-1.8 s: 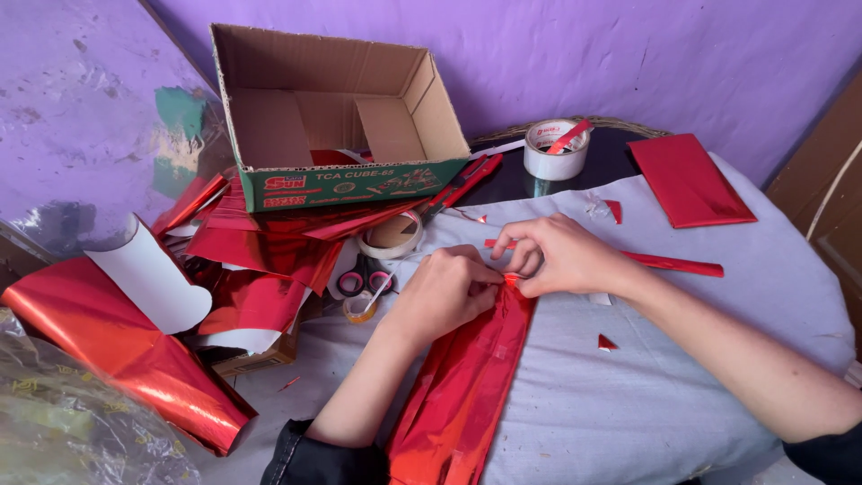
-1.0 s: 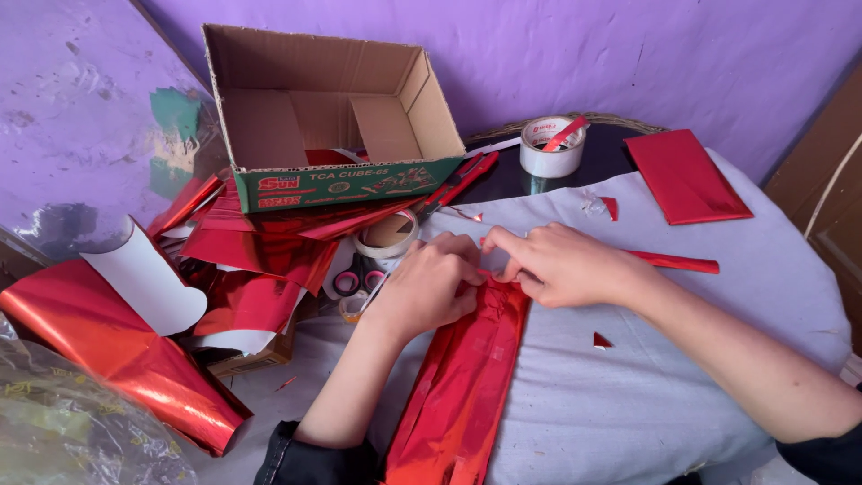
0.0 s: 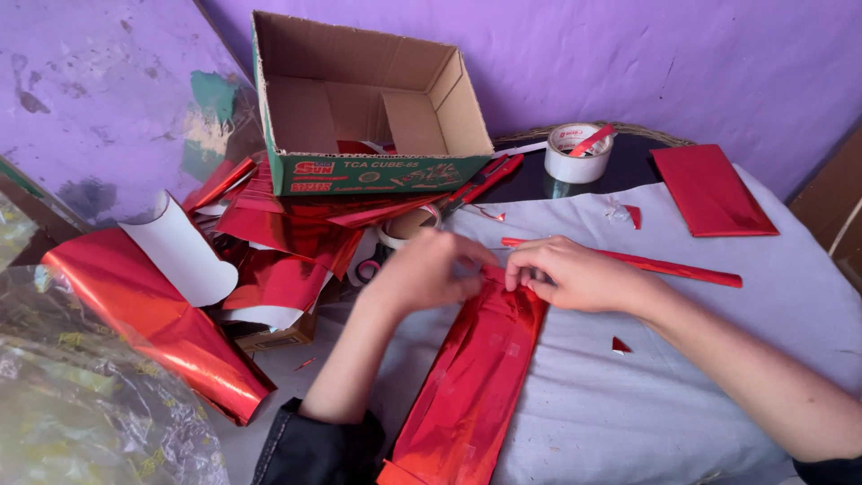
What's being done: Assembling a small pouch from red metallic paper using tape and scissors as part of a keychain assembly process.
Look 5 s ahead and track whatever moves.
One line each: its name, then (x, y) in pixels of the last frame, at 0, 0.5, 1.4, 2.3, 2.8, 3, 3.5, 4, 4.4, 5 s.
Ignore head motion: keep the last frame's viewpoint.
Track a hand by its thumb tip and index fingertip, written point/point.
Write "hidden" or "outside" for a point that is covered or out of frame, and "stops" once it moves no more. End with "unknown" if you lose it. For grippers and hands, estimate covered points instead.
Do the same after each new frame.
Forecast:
thin white tape roll: (409, 224) (429, 222) (490, 234) (492, 230) (492, 227) (490, 227) (482, 243) (474, 247) (482, 249) (488, 241)
left hand: (473, 287)/(488, 269) (430, 246)/(430, 233) (460, 248)/(482, 229) (469, 251)/(483, 230) (466, 249)/(477, 236) (457, 237)/(466, 235) (473, 250)/(471, 251) (484, 259)/(485, 255) (479, 262)/(485, 254) (471, 247)/(482, 247)
right hand: (533, 284)/(519, 285) (527, 271)/(507, 262) (526, 224)/(504, 226) (527, 214)/(511, 211) (523, 215)/(505, 203) (528, 211)/(501, 207) (511, 239)/(508, 257) (510, 237)/(506, 256) (511, 239)/(508, 257) (516, 230)/(497, 236)

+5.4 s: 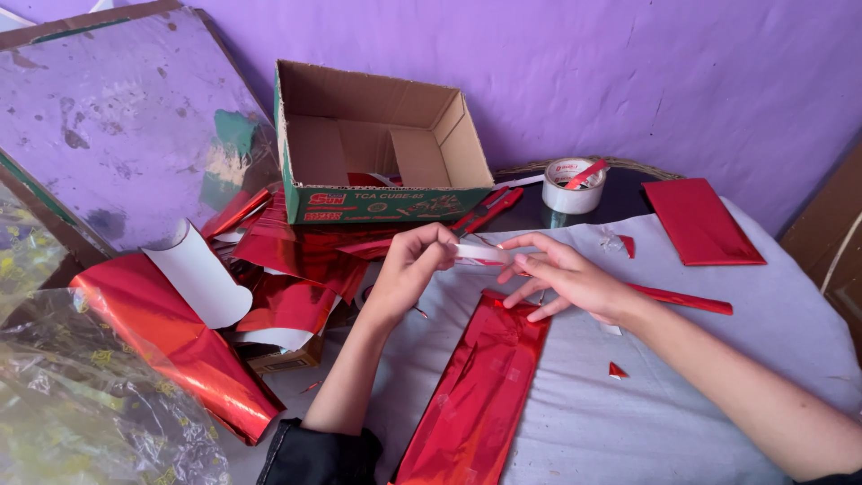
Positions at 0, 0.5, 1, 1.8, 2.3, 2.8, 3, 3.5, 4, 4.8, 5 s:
thin white tape roll: (480, 251) (482, 250) (479, 283) (510, 266) (506, 263) (499, 268) (528, 267) (501, 294) (517, 281) (518, 312) (518, 308)
black and pink scissors: (383, 290) (383, 290) (383, 290) (383, 290) (383, 290) (383, 290) (383, 290) (383, 290) (383, 290) (401, 290) (405, 291)
left hand: (461, 262)/(470, 269) (456, 250)/(461, 266) (462, 252)/(456, 277) (540, 300)/(511, 232) (511, 258)/(518, 243) (501, 247)/(501, 240) (508, 255)/(508, 246) (508, 256)/(504, 244) (512, 267)/(511, 255) (441, 242)/(435, 245) (382, 283)/(382, 283)
right hand: (518, 256)/(500, 249) (520, 263)/(502, 246) (510, 279)/(505, 277) (536, 241)/(537, 256) (533, 246)/(538, 263) (497, 303)/(545, 257) (502, 288)/(550, 261) (504, 318)/(545, 275) (494, 304)/(536, 277) (512, 273)/(499, 245) (517, 268)/(507, 228)

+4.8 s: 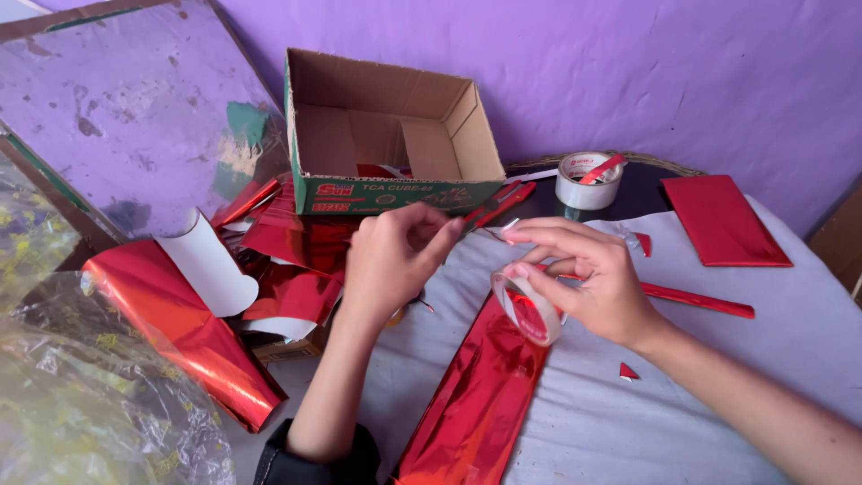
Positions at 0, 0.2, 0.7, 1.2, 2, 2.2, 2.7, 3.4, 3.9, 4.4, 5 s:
thin white tape roll: (527, 306) (527, 302) (536, 288) (530, 293) (533, 298) (547, 315) (580, 342) (582, 331) (620, 342) stops
black and pink scissors: (411, 282) (414, 282) (408, 250) (481, 261) (461, 259) (461, 251) (475, 263) (445, 253) (431, 258) (443, 262) (443, 262)
left hand: (451, 234)/(445, 237) (392, 274)/(392, 274) (384, 268)/(372, 251) (443, 277)/(472, 229) (423, 275)/(447, 233) (440, 282)/(452, 227) (458, 291)/(468, 237) (441, 287)/(438, 253) (384, 257)/(374, 252) (467, 248)/(470, 224) (511, 279)/(513, 268)
right hand: (521, 266)/(509, 238) (526, 261)/(517, 221) (534, 248)/(528, 208) (534, 258)/(517, 223) (541, 248)/(523, 218) (540, 233)/(535, 219) (524, 265)/(515, 231) (544, 250)/(528, 210) (548, 239)/(554, 169) (522, 273)/(520, 206) (523, 286)/(512, 221)

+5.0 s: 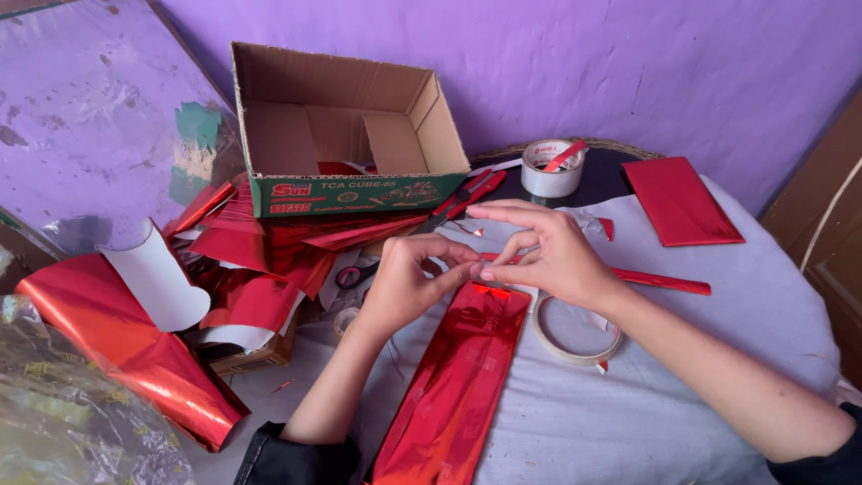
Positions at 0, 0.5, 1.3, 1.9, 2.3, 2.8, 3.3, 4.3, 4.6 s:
left hand: (474, 272)/(476, 260) (477, 287)/(478, 287) (468, 292)/(469, 289) (434, 337)/(448, 340) (458, 366)/(458, 363) (449, 348)/(454, 342) (454, 349)/(461, 342) (459, 325)/(464, 324) (476, 300)/(475, 304)
right hand: (485, 278)/(472, 212) (524, 258)/(498, 230) (509, 295)/(480, 255) (505, 301)/(478, 257) (501, 294)/(480, 256) (493, 294)/(476, 257) (490, 295)/(475, 258) (501, 299)/(472, 268) (506, 305)/(473, 263)

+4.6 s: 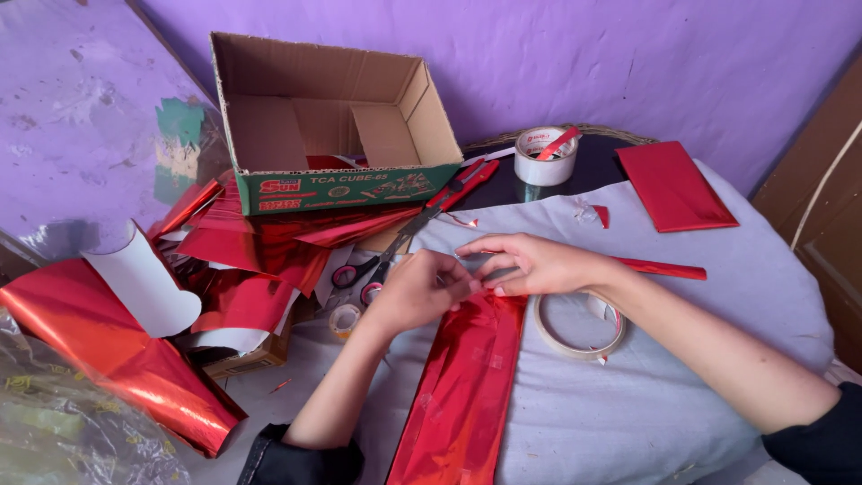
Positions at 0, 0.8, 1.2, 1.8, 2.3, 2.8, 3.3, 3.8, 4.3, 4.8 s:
red metallic paper pouch: (459, 387) (461, 388) (460, 389) (462, 386) (458, 384) (459, 385) (455, 391) (445, 351) (447, 371) (435, 377)
left hand: (469, 291)/(468, 295) (472, 298)/(477, 293) (468, 308)/(482, 312) (453, 240)/(448, 241) (434, 246)/(436, 238) (450, 267)/(454, 263) (446, 278)/(449, 280) (429, 227)/(438, 234) (446, 253)/(448, 256) (448, 268)/(447, 273)
right hand: (499, 295)/(465, 254) (500, 297)/(462, 252) (500, 298)/(460, 252) (498, 264)/(456, 227) (498, 315)/(483, 275) (494, 267)/(483, 256) (506, 328)/(483, 275) (490, 298)/(484, 238) (489, 282)/(467, 244) (494, 255)/(484, 257)

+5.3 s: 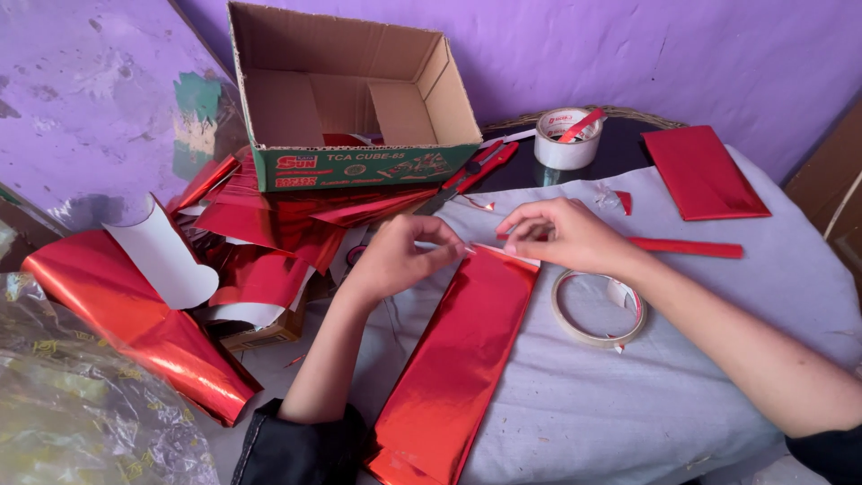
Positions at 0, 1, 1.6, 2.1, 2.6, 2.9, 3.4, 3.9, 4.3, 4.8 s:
narrow folded red paper strip: (633, 244) (633, 222) stops
left hand: (458, 254)/(457, 250) (477, 280)/(482, 281) (488, 274)/(481, 284) (493, 266)/(491, 271) (493, 271)/(489, 269) (486, 276)/(477, 261) (475, 262)/(470, 235) (483, 275)/(472, 248) (490, 318)/(480, 262) (477, 295)/(469, 262)
right hand: (515, 251)/(501, 236) (516, 268)/(510, 276) (520, 278)/(509, 257) (522, 281)/(503, 255) (521, 281)/(511, 266) (523, 285)/(505, 271) (535, 273)/(520, 285) (515, 300)/(507, 256) (506, 280)/(504, 252) (513, 292)/(498, 253)

